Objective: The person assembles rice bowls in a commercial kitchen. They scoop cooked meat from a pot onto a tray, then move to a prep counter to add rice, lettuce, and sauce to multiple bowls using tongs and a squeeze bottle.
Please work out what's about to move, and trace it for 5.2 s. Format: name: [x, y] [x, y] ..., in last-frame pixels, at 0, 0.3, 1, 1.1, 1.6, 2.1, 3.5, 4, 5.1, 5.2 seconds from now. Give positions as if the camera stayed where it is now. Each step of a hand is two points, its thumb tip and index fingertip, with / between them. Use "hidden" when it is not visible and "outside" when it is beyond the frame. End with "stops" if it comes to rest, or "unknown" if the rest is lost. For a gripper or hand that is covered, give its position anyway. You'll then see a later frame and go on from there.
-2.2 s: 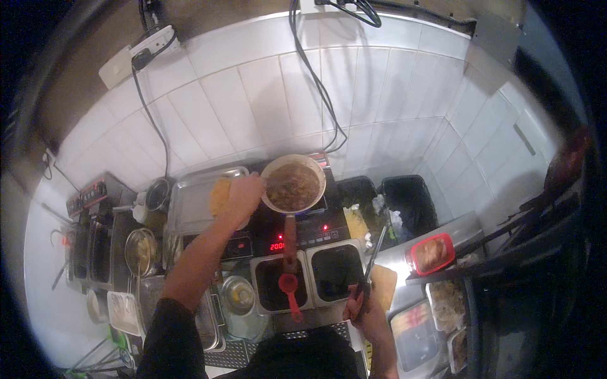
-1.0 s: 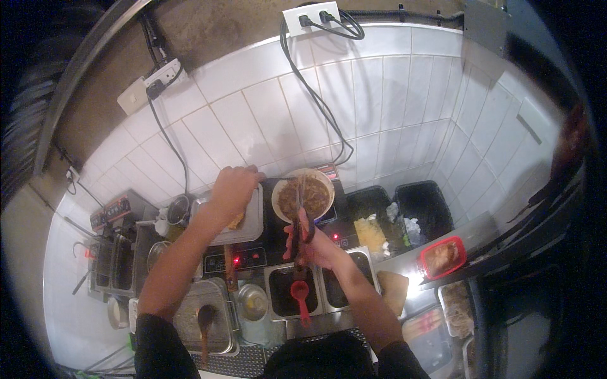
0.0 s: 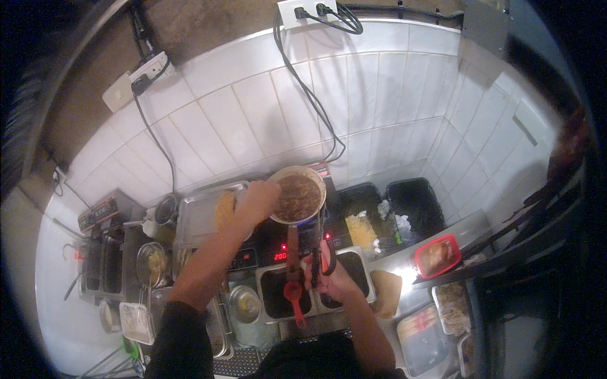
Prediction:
kitchen scissors with black and red handles: [319, 241] [323, 240] [297, 223] [300, 224] [304, 218] [298, 213] [304, 229] [320, 244] [300, 224] [298, 220]
metal tongs: [277, 190] [276, 188] [259, 173] [259, 173] [265, 173] [264, 178] [267, 181] [259, 191] [266, 178] [270, 183]
left hand: [269, 197]/[268, 198] [269, 193]/[267, 193] [239, 183]/[245, 175] [239, 182]/[246, 174] [244, 182]/[248, 174] [243, 190]/[248, 180] [251, 192]/[252, 184] [247, 194]/[246, 192] [254, 190]/[254, 183] [259, 200]/[258, 196]
right hand: [326, 241]/[305, 259] [331, 247]/[309, 262] [311, 219]/[283, 241] [312, 216]/[285, 238] [311, 215]/[291, 235] [304, 212]/[281, 230] [312, 225]/[291, 247] [331, 238]/[305, 262] [313, 215]/[283, 243] [311, 210]/[280, 235]

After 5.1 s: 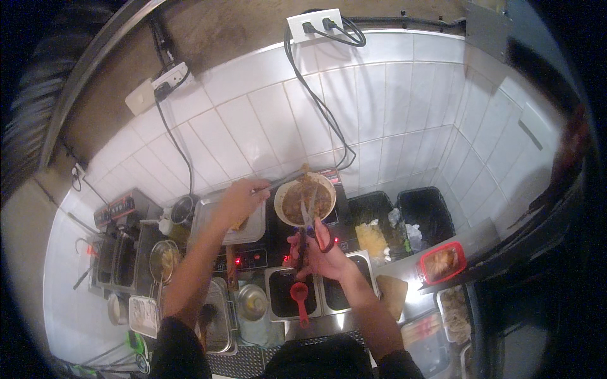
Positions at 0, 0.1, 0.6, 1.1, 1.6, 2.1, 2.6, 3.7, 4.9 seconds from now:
kitchen scissors with black and red handles: [308, 226] [306, 222] [302, 210] [316, 224] [331, 232] [305, 225] [310, 231] [319, 240] [307, 233]
metal tongs: [278, 182] [282, 187] [286, 201] [275, 202] [281, 193] [272, 182] [269, 193] [278, 203] [269, 206]
left hand: [266, 193]/[267, 187] [270, 202]/[270, 199] [276, 218]/[278, 216] [263, 212]/[261, 202] [276, 198]/[274, 197] [258, 191]/[259, 183] [253, 202]/[254, 193] [266, 211]/[261, 207] [253, 214]/[253, 207]
right hand: [320, 217]/[291, 243] [319, 213]/[289, 235] [310, 206]/[289, 229] [322, 221]/[302, 243] [337, 230]/[319, 251] [308, 227]/[291, 246] [309, 230]/[300, 250] [320, 239]/[308, 260] [307, 235]/[297, 247]

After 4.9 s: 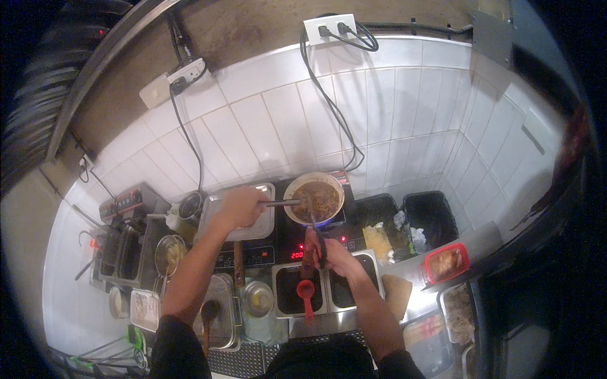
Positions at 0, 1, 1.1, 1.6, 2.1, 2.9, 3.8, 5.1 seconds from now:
kitchen scissors with black and red handles: [316, 230] [326, 235] [319, 230] [308, 213] [301, 218] [312, 225] [323, 226] [331, 227]
metal tongs: [279, 203] [284, 183] [283, 182] [290, 200] [288, 196] [287, 206] [280, 195] [295, 177]
left hand: [263, 209]/[263, 203] [274, 190]/[273, 187] [272, 188]/[272, 182] [279, 212]/[279, 209] [281, 209]/[282, 206] [276, 220]/[278, 218] [260, 201]/[262, 196] [283, 187]/[282, 186]
right hand: [316, 232]/[305, 244] [328, 237]/[315, 257] [324, 231]/[305, 253] [314, 211]/[291, 233] [310, 214]/[284, 238] [308, 226]/[299, 241] [318, 226]/[315, 241] [334, 229]/[324, 251]

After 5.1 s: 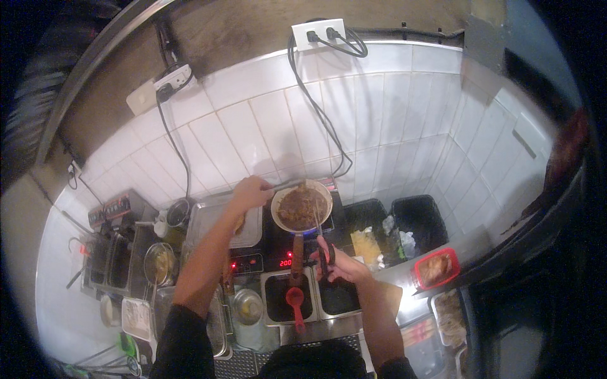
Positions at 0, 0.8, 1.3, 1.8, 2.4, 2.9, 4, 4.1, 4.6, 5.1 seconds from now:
metal tongs: [283, 185] [270, 194] [276, 208] [279, 200] [267, 207] [282, 214] [277, 211] [275, 204] [272, 194] [277, 200]
left hand: [270, 195]/[269, 194] [255, 205]/[256, 198] [264, 214]/[261, 211] [260, 211]/[264, 211] [256, 221]/[254, 221] [275, 221]/[271, 221] [267, 218]/[264, 218] [263, 214]/[261, 212] [257, 206]/[258, 200] [266, 208]/[265, 206]
right hand: [322, 237]/[313, 258] [323, 232]/[312, 253] [329, 237]/[319, 259] [314, 233]/[296, 257] [316, 233]/[307, 254] [329, 236]/[321, 256] [329, 241]/[320, 261] [328, 241]/[320, 262] [311, 239]/[302, 260] [318, 242]/[310, 262]

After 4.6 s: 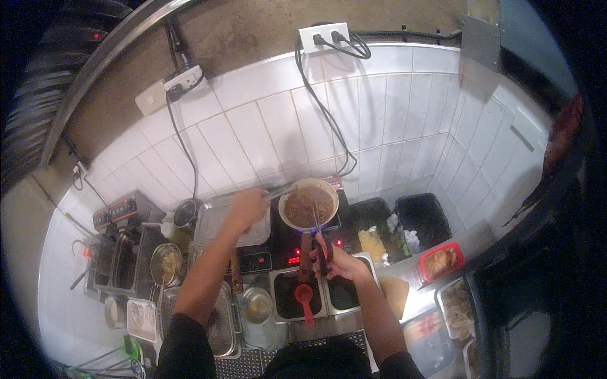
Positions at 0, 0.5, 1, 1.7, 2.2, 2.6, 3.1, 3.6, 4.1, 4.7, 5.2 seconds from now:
kitchen scissors with black and red handles: [320, 236] [327, 239] [315, 239] [323, 241] [312, 228] [328, 235] [329, 239] [250, 254] [186, 208] [186, 218] [186, 218]
metal tongs: [280, 192] [285, 198] [280, 195] [285, 198] [284, 206] [274, 203] [287, 224] [196, 278] [168, 330] [227, 335] [230, 328]
left hand: [266, 204]/[266, 198] [275, 206]/[273, 204] [269, 205]/[267, 200] [275, 207]/[275, 203] [271, 218]/[270, 221] [266, 215]/[263, 216] [284, 246]/[279, 242] [202, 292]/[198, 283] [169, 347]/[166, 338] [235, 360]/[233, 349] [242, 349]/[234, 339]
right hand: [320, 235]/[310, 256] [327, 238]/[318, 258] [319, 234]/[305, 256] [326, 239]/[312, 262] [320, 226]/[301, 246] [335, 231]/[318, 255] [343, 236]/[320, 251] [235, 261]/[248, 264] [179, 210]/[185, 199] [269, 327]/[276, 320] outside

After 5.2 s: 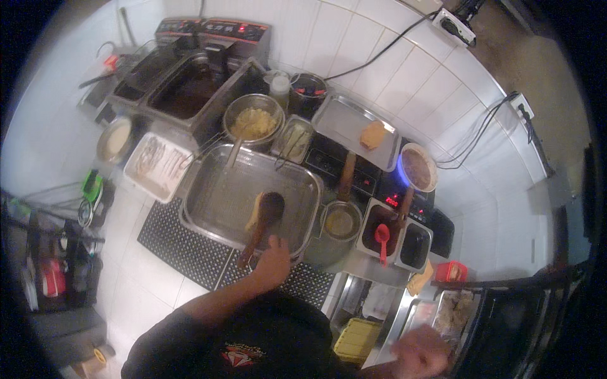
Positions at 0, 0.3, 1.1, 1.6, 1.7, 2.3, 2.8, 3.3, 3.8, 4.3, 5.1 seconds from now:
left hand: [283, 257]/[279, 242] [281, 265]/[272, 246] [319, 307]/[314, 304] [329, 301]/[325, 293] [331, 304]/[329, 295] [341, 361]/[345, 358] outside outside outside outside outside
right hand: [383, 334]/[396, 325] outside outside outside outside outside outside outside outside outside unknown

